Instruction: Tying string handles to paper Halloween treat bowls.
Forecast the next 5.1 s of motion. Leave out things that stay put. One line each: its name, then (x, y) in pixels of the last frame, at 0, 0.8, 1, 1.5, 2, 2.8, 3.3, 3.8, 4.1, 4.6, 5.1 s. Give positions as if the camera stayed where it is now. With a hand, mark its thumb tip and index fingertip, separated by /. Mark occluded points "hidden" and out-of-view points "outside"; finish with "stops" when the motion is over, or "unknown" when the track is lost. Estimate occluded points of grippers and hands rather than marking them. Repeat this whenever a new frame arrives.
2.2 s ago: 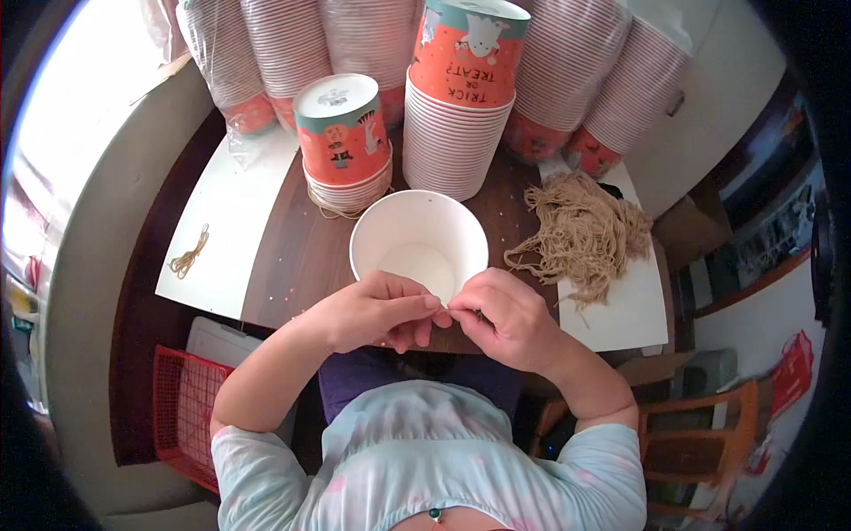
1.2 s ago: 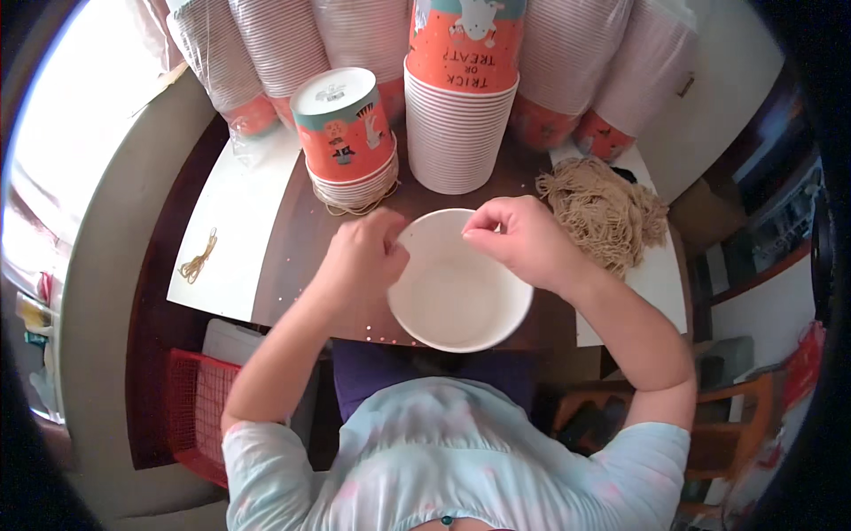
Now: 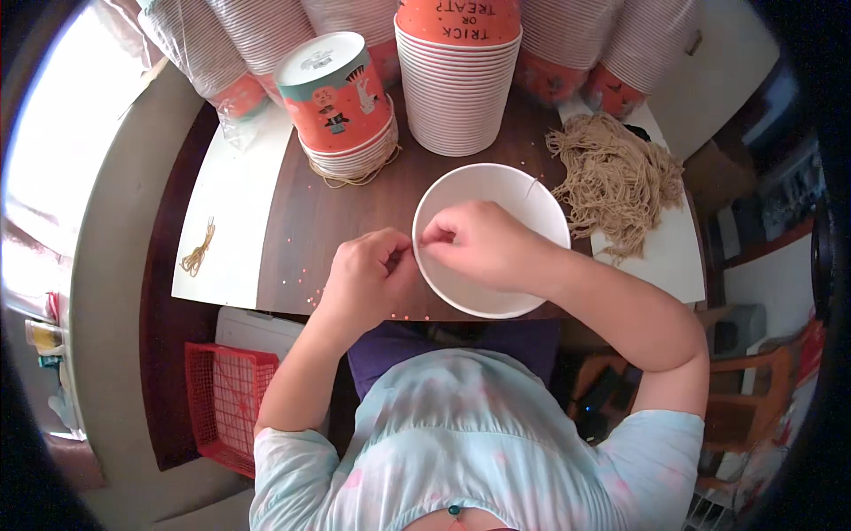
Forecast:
orange Halloween paper bowl: (491, 242) (420, 198) (420, 202) (421, 203) (413, 201) (353, 222) (355, 220) (354, 224) (357, 225) (359, 222) (355, 230)
piece of jute string: (531, 189) (442, 275) (440, 279) (431, 275) (417, 274) (393, 286) (393, 282) (397, 288) (393, 289) stops
left hand: (406, 252)/(406, 250) (416, 281)/(426, 270) (436, 296)/(436, 272) (435, 295)/(416, 247) (414, 288)/(392, 264) (388, 299)/(373, 295) (392, 301)/(387, 290) (391, 306)/(386, 295) (389, 306)/(374, 293) (395, 307)/(376, 296) (385, 311)/(364, 306)
right hand: (434, 261)/(433, 242) (449, 300)/(456, 297) (449, 322)/(451, 313) (457, 294)/(453, 284) (427, 284)/(420, 268) (415, 280)/(396, 283) (407, 284)/(396, 280) (411, 290)/(402, 286) (400, 297)/(397, 293) (405, 301)/(402, 292) (395, 305)/(396, 298)

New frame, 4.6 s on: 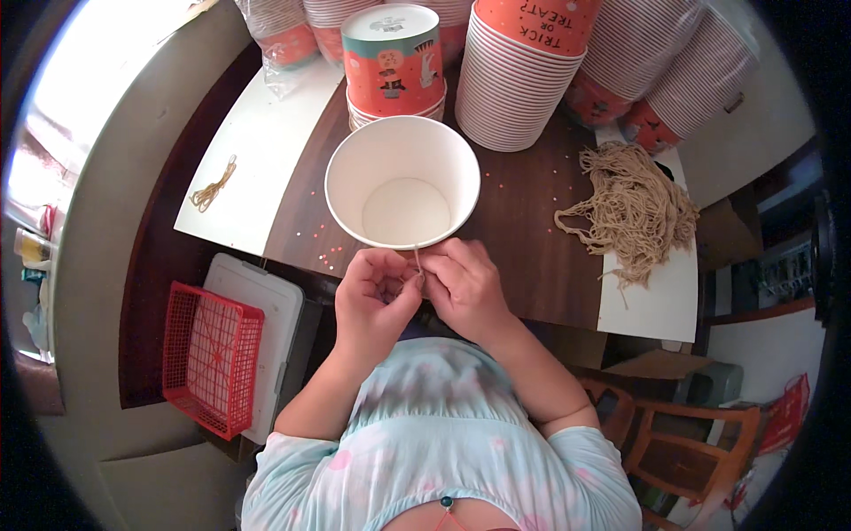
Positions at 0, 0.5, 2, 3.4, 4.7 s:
orange Halloween paper bowl: (403, 183) (399, 190) (402, 187) (396, 202) (475, 200)
piece of jute string: (418, 262) (418, 263) (424, 274) (448, 332) (425, 226)
left hand: (416, 277)/(399, 262) (406, 279)/(386, 269) (406, 294)/(403, 289) (443, 414)/(453, 412) (427, 228)/(423, 258)
right hand: (425, 274)/(425, 264) (417, 275)/(418, 268) (437, 252)/(432, 255) (441, 268)/(440, 258) (428, 231)/(409, 180)

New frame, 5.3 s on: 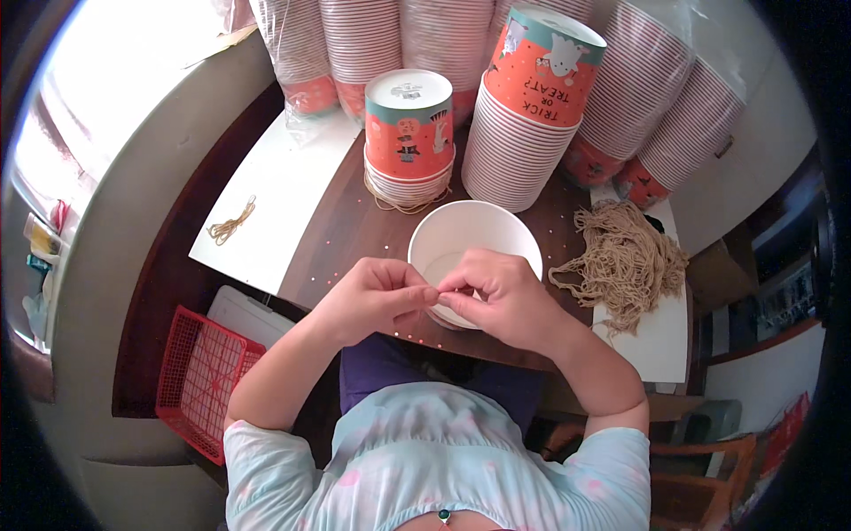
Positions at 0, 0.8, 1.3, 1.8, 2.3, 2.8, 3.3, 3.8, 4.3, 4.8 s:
orange Halloween paper bowl: (475, 259) (446, 286) (446, 289) (447, 302) (463, 301) (488, 296) (489, 294) (491, 293) (492, 268) (484, 256)
piece of jute string: (439, 293) (479, 309) (471, 315) (480, 325) (479, 318) (443, 273) (438, 271) (432, 274) (464, 297) (468, 294)
left hand: (429, 289)/(431, 305) (392, 247)/(408, 231) (421, 234)/(430, 230) (420, 244)/(425, 245) (439, 253)/(415, 253) (415, 260)/(428, 267) (416, 269)/(426, 270) (418, 276)/(425, 269) (409, 301)/(410, 304) (430, 290)/(445, 296)
right hand: (447, 299)/(447, 294) (498, 254)/(498, 254) (504, 257)/(506, 255) (497, 262)/(498, 259) (498, 254)/(497, 248) (454, 274)/(456, 272) (449, 271)/(451, 269) (446, 269)/(441, 271) (466, 346)/(474, 287) (474, 335)/(482, 318)

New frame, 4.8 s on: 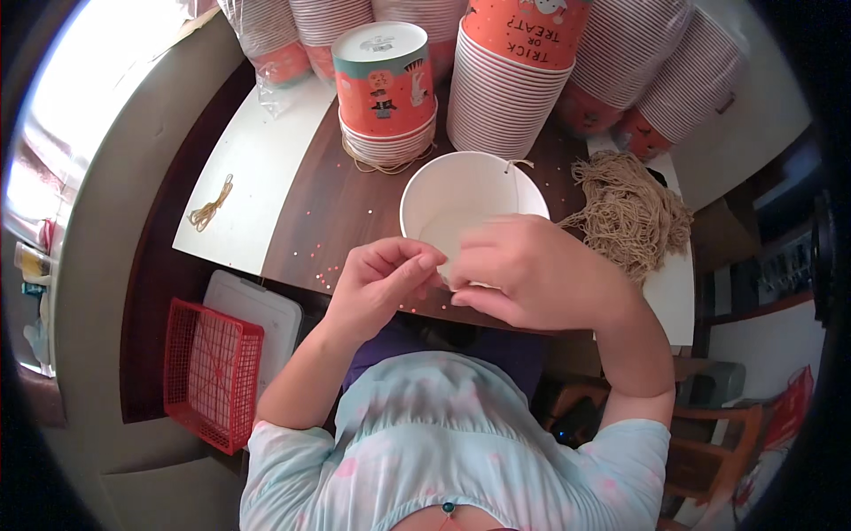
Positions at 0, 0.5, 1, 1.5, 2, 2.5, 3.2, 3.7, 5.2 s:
orange Halloween paper bowl: (473, 215) (470, 227) (458, 248) (418, 217) (397, 213) (411, 208) (421, 205) (396, 207) (398, 179)
piece of jute string: (459, 259) (440, 240) (442, 293) (419, 278) (395, 279) (410, 218) (417, 219) (402, 230) (377, 312)
left hand: (417, 256)/(434, 262) (404, 265)/(418, 271) (401, 308)/(402, 303) (408, 296)/(408, 292) (388, 297)/(385, 294) (403, 303)/(404, 286) (404, 302)/(403, 293) (400, 296)/(399, 291) (286, 231)/(316, 204)
right hand: (467, 306)/(475, 286) (466, 287)/(467, 268) (436, 340)/(433, 330) (451, 301)/(447, 287) (420, 298)/(401, 291) (428, 286)/(407, 281) (431, 276)/(408, 273) (432, 266)/(416, 269) (478, 181)/(465, 134)

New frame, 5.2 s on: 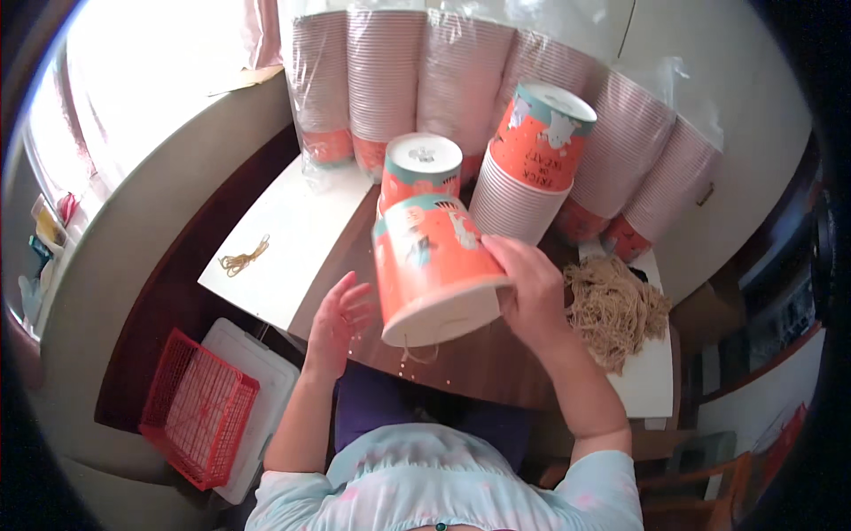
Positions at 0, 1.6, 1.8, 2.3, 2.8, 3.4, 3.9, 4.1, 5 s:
orange Halloween paper bowl: (433, 269) (425, 183) stops
orange Halloween paper bowl: (543, 138) (548, 103) (591, 47) (548, 271) (474, 338) (480, 351) (479, 350) (489, 335) (486, 320)
piece of jute string: (420, 358) (399, 252) stops
left hand: (332, 295)/(354, 278) (539, 178)/(491, 121) (542, 180)/(496, 126) (486, 237)/(492, 226) (466, 282)/(470, 276) (451, 302)/(450, 301) (449, 306)/(441, 298) (442, 295)/(440, 282) (452, 284)/(451, 267)
right hand: (492, 277)/(487, 242) (557, 58)/(568, 60) (630, 21)/(640, 25) (573, 315)/(560, 299) (506, 335)/(490, 333) (520, 314)/(512, 312) (513, 307)/(506, 304) (514, 282)/(504, 283) (568, 306)/(568, 302)

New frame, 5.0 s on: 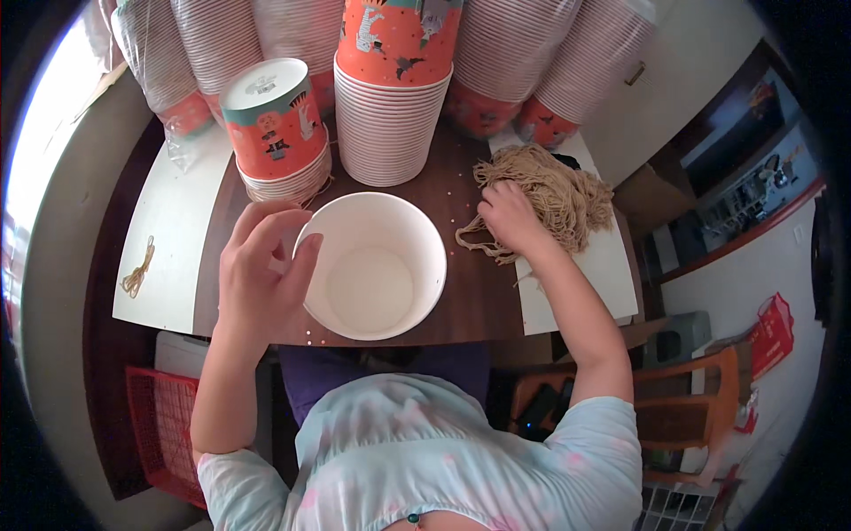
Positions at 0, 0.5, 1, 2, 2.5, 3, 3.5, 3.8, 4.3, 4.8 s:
orange Halloween paper bowl: (371, 265) (371, 265) (371, 265) (371, 265) (371, 265) (371, 265) (372, 269) (373, 269) (395, 248) (367, 224)
piece of jute string: hidden (484, 192) (507, 136) (478, 233) (404, 261) (430, 286) (323, 245) (318, 246) (443, 312) (360, 279)
left hand: (311, 239)/(303, 218) (450, 193)/(441, 171) (464, 167)/(464, 177) (462, 288)/(464, 277) (385, 281)/(382, 276) (286, 252)/(289, 237) (297, 254)/(304, 237) (299, 255)/(306, 239) (328, 270)/(323, 264) (315, 290)/(322, 290)
right hand: (488, 213)/(487, 210) (487, 153)/(485, 152) (564, 120)/(555, 125) (538, 140)/(532, 151) (405, 280)/(397, 201) (340, 242)/(343, 244) (331, 246)/(336, 250) (324, 246)/(331, 251) (337, 260)/(342, 256) (378, 293)/(391, 282)

